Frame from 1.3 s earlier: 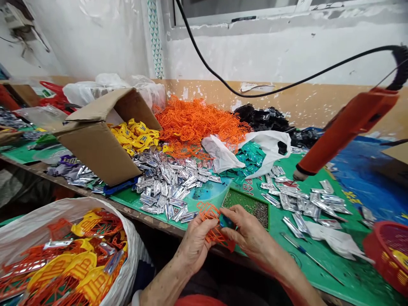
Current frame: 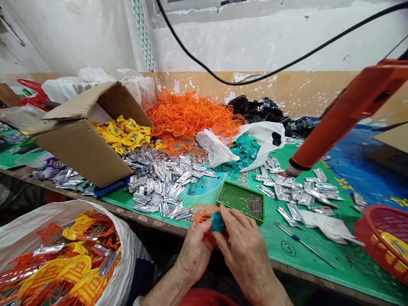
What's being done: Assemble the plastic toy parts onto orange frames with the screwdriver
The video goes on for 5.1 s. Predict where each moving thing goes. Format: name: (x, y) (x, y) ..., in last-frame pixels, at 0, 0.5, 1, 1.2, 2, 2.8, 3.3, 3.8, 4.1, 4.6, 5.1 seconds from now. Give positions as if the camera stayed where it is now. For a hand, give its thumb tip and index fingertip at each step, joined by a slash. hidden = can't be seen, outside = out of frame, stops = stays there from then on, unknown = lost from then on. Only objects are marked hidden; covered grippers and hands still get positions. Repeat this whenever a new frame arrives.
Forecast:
orange plastic lattice frame: (208, 226) (207, 224) (211, 227) (212, 228) (214, 231) (214, 230) (214, 229) (222, 231) (221, 224) (218, 221) (218, 221)
teal plastic toy part: (217, 222) (216, 225) (217, 226) (216, 226) (217, 227) (218, 230) (217, 229) (223, 227) (223, 220) (220, 216) (220, 215)
orange electric screwdriver: (341, 117) (341, 117) (341, 117) (341, 117) (341, 117) (341, 117) (341, 117) (320, 117) (312, 117) (257, 143) (252, 147)
left hand: (215, 218)/(218, 210) (220, 224)/(219, 213) (212, 216)/(217, 214) (209, 215)/(215, 213) (222, 228)/(220, 219) (224, 232)/(221, 223) (225, 228)/(221, 222) (229, 228)/(226, 221) (228, 221)/(225, 216) (226, 218)/(221, 213) (226, 218)/(222, 211)
right hand: (219, 227)/(216, 206) (218, 232)/(220, 209) (217, 233)/(219, 218) (216, 232)/(218, 219) (218, 239)/(224, 219) (221, 241)/(222, 230) (234, 240)/(235, 224) unknown

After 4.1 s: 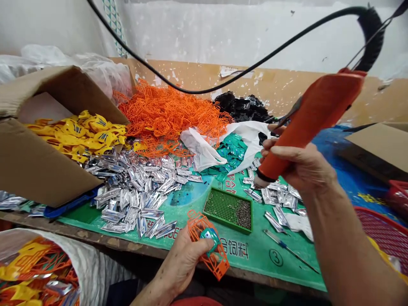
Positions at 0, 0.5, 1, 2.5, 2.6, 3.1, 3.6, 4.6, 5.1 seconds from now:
orange electric screwdriver: (309, 126) (250, 156) (245, 159) (270, 196) (269, 196) (268, 201) (272, 207) (286, 218) (272, 162)
right hand: (266, 144)/(270, 138) (222, 169)/(227, 171) (219, 171)/(223, 172) (236, 208)/(253, 170) (234, 208)/(252, 171) (227, 211)/(245, 176) (229, 214)/(250, 179) (229, 222)/(246, 188) (233, 175)/(238, 177)

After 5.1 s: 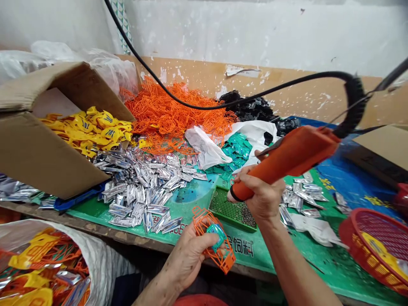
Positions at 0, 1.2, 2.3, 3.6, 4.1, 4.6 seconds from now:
teal plastic toy part: (217, 235) (215, 233) (210, 228) (211, 230) (211, 230) (209, 228)
orange electric screwdriver: (285, 160) (261, 165) (319, 194) (322, 205) (328, 192) (270, 166)
left hand: (221, 235)/(216, 225) (219, 233)/(214, 227) (213, 227)/(209, 216) (216, 230)/(210, 220) (214, 228)/(211, 219) (212, 230)/(210, 222)
right hand: (241, 173)/(246, 175) (225, 177)/(229, 177) (272, 203)/(292, 171) (251, 217)/(271, 187) (262, 203)/(280, 173) (231, 178)/(234, 179)

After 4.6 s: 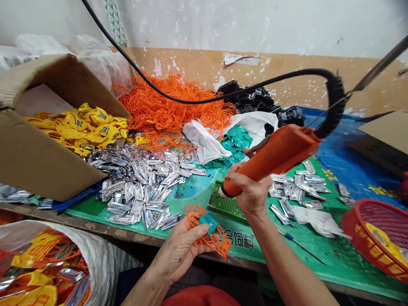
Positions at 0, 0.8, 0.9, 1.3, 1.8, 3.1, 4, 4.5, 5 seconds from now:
orange plastic lattice frame: (208, 231) (209, 230) (209, 230) (209, 229) (207, 226) (205, 226) (206, 228) (206, 231) (195, 252)
teal plastic toy part: (208, 224) (211, 223) (211, 224) (210, 221) (209, 219) (209, 220) (209, 220) (210, 223) (200, 244)
orange electric screwdriver: (272, 158) (262, 160) (261, 160) (263, 160) (316, 176) (321, 190) (323, 191) (306, 198) (307, 162)
left hand: (212, 226)/(210, 218) (215, 226)/(211, 215) (215, 225)/(211, 215) (210, 220)/(209, 212) (208, 217)/(207, 211) (207, 218)/(208, 209) (210, 219)/(208, 211) (211, 223)/(212, 214) (204, 234)/(207, 223)
right hand: (231, 172)/(233, 173) (225, 172)/(229, 172) (224, 173)/(229, 172) (226, 171)/(230, 172) (257, 195)/(273, 171) (247, 214)/(263, 178) (240, 219)/(256, 181) (240, 228)/(254, 190) (282, 170)/(286, 169)

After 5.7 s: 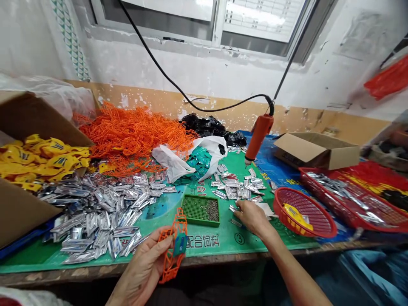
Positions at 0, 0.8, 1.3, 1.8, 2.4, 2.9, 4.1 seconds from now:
orange plastic lattice frame: (174, 247) (173, 255) (176, 252) (188, 243) (201, 245) stops
teal plastic toy part: (180, 244) (181, 252) hidden hidden hidden hidden (204, 240)
silver plastic toy strip: hidden hidden (180, 256) (195, 261) (209, 266) (207, 263) (207, 263)
left hand: (177, 237)/(177, 228) (170, 240)/(174, 229) (175, 241)/(189, 233) (197, 275)/(204, 249) (202, 274)/(209, 255) (201, 271)/(207, 251) (200, 267)/(210, 254)
right hand: (234, 210)/(236, 207) (230, 211)/(228, 206) (184, 251)/(185, 249) (201, 260)/(198, 252) (209, 276)/(211, 264) (207, 271)/(207, 259) (206, 268)/(208, 261)

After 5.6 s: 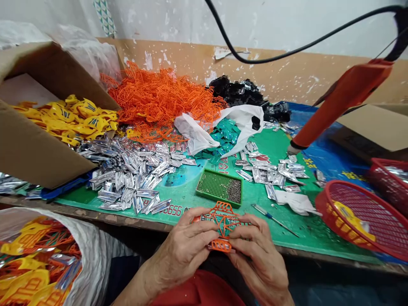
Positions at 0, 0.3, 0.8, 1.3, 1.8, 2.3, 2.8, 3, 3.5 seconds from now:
silver plastic toy strip: (221, 246) (221, 247) (222, 250) (223, 246) (226, 245) (226, 245) (226, 243) (225, 244) (228, 240)
left hand: (210, 239)/(223, 241) (212, 241)/(224, 241) (210, 244)/(222, 243) (209, 240)/(223, 237) (213, 242)/(222, 246) (215, 241)/(223, 239) (215, 236)/(222, 239) (216, 238)/(219, 243) (221, 236)/(221, 242)

